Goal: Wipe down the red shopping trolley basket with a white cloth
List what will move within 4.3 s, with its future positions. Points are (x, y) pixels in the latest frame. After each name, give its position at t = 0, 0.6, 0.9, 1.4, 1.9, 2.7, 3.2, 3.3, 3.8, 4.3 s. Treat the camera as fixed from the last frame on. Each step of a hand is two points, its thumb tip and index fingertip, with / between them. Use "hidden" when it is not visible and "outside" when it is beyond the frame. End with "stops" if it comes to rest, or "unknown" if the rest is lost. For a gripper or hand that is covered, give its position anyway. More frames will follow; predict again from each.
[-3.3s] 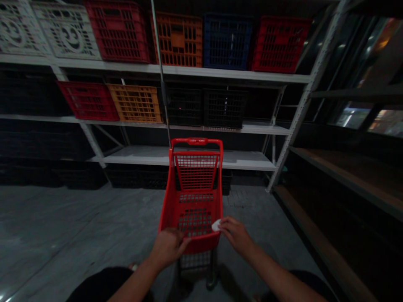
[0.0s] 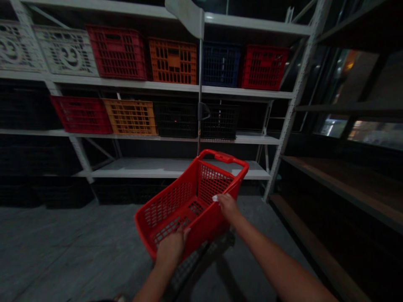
red shopping trolley: (192, 210) (190, 214) (185, 213) (185, 213) (185, 213) (182, 212) stops
white cloth: (215, 198) (244, 178) (223, 193) (246, 187) (237, 197) (220, 209) (220, 210) (222, 209) (232, 196) (242, 200)
left hand: (187, 231)/(181, 232) (168, 234)/(162, 240) (185, 215)/(181, 220) (209, 205)/(203, 211) (209, 207)/(203, 213) (205, 207)/(198, 213) (204, 208)/(198, 215) (203, 208)/(197, 215) (200, 209)/(195, 215) (191, 212)/(186, 218)
right hand: (221, 202)/(214, 199) (245, 182)/(240, 180) (227, 197)/(221, 196) (245, 193)/(242, 191) (242, 201)/(239, 200) (225, 215)/(217, 212) (225, 219)/(218, 217) (231, 214)/(225, 211) (237, 203)/(232, 195) (248, 207)/(242, 204)

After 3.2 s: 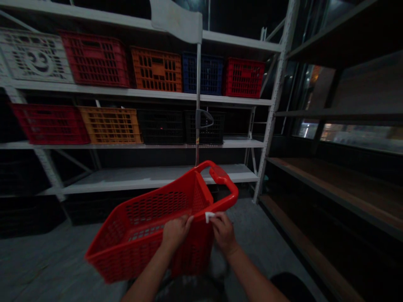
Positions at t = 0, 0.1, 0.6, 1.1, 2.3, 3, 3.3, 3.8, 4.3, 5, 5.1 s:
white cloth: (209, 216) (210, 216) (220, 200) (229, 204) (204, 204) (227, 208) (221, 210) (214, 205) (199, 208) (191, 203) (186, 213)
left hand: (192, 217)/(187, 224) (191, 217)/(186, 224) (188, 218)/(184, 225) (179, 222)/(174, 229) (203, 218)/(192, 218) (191, 217)/(186, 215) (211, 205)/(208, 210) (196, 216)/(194, 225) (170, 230)/(171, 241) (198, 229)/(188, 230) (197, 229)/(187, 229)
right hand: (214, 225)/(207, 223) (220, 219)/(214, 217) (225, 208)/(219, 200) (235, 211)/(229, 207) (209, 203)/(206, 205) (230, 207)/(228, 206) (224, 214)/(222, 212) (220, 204)/(214, 204) (209, 206)/(202, 207) (195, 200)/(193, 205) (189, 210)/(187, 216)

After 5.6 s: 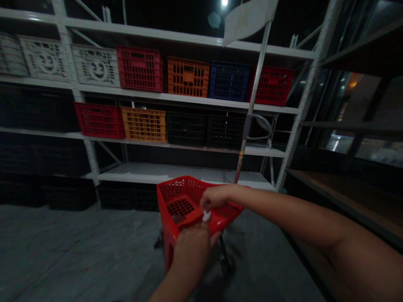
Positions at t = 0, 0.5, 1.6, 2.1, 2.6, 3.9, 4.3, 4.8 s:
red shopping trolley: (191, 218) (197, 216) (209, 214) (206, 215) (199, 218) (199, 219) (197, 217) (198, 215)
white cloth: (207, 216) (226, 196) (241, 209) (241, 196) (224, 197) (219, 208) (229, 208) (226, 204)
left hand: (216, 234)/(205, 229) (212, 231)/(202, 224) (215, 220)/(203, 219) (207, 224)/(193, 222) (220, 218)/(203, 200) (209, 222)/(196, 202) (203, 221)/(192, 201) (207, 222)/(195, 201)
right hand: (210, 212)/(208, 217) (228, 195)/(225, 198) (241, 213)/(241, 209) (245, 196)/(241, 195) (227, 197)/(225, 199) (225, 216)/(218, 210) (236, 217)/(228, 210) (227, 201)/(226, 205)

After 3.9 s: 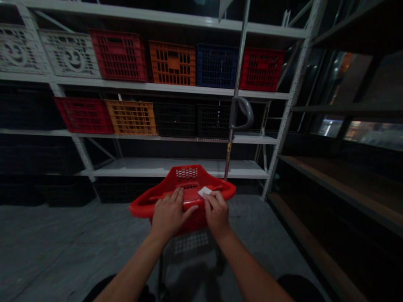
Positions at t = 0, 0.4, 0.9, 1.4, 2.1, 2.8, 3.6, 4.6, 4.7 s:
red shopping trolley: (186, 203) (185, 201) (185, 199) (185, 200) (187, 200) (183, 204) (188, 206) (205, 205) (205, 205)
white cloth: (205, 192) (214, 192) (213, 189) (224, 189) (233, 199) (211, 207) (220, 201) (206, 205) (203, 206)
left hand: (195, 205)/(184, 188) (190, 204)/(180, 188) (194, 205)/(183, 188) (187, 206)/(177, 188) (179, 207)/(176, 187) (215, 210)/(206, 212) (212, 224)/(201, 221) (196, 218)/(193, 211) (199, 216)/(191, 213)
right hand: (210, 199)/(203, 194) (221, 200)/(214, 194) (214, 186)/(213, 190) (227, 187)/(225, 190) (237, 199)/(233, 194) (218, 208)/(211, 209) (220, 202)/(214, 204) (208, 211)/(199, 206) (207, 212)/(197, 208)

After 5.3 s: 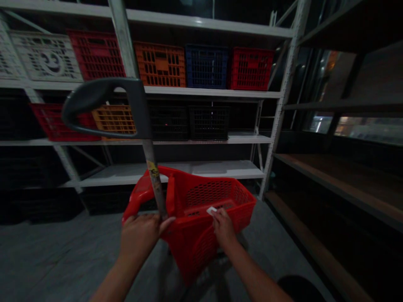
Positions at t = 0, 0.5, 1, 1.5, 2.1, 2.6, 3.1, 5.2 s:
red shopping trolley: (200, 216) (197, 219) (191, 220) (183, 219) (179, 211) (180, 218) (188, 224) (193, 238)
white cloth: (212, 211) (254, 206) (178, 205) (157, 211) (167, 188) (162, 195) (171, 217) hidden
left hand: (173, 220)/(158, 226) (164, 223)/(150, 225) (157, 225)/(145, 228) (153, 230)/(141, 232) (151, 230)/(140, 236) (153, 227)/(141, 233) (152, 220)/(143, 212) unknown
right hand: (217, 216)/(210, 212) (256, 208)/(251, 207) (183, 212)/(174, 212) (166, 208)/(159, 213) (167, 189)/(166, 189) (164, 196)/(163, 200) (175, 215)/(169, 217) (197, 188)/(198, 192)

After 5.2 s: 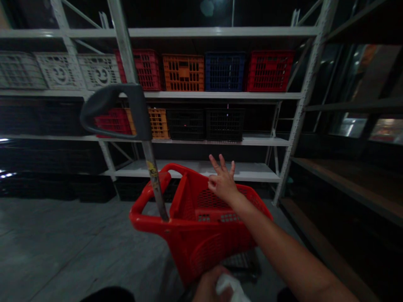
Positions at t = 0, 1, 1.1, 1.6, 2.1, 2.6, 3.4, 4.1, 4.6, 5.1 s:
red shopping trolley: (205, 222) (205, 222) (205, 222) (205, 222) (205, 222) (208, 214) (206, 206) stops
white cloth: hidden (216, 277) (219, 276) (218, 299) (223, 266) (213, 208) (198, 213) (213, 213) (194, 205) (212, 212)
right hand: (210, 182)/(211, 185) (224, 265)/(220, 265) (229, 262)/(224, 264) (223, 268)/(222, 274) (223, 256)/(222, 251) (223, 220)/(211, 207) (206, 219)/(195, 209) (220, 220)/(210, 209) (202, 213)/(193, 203) (221, 219)/(212, 208)

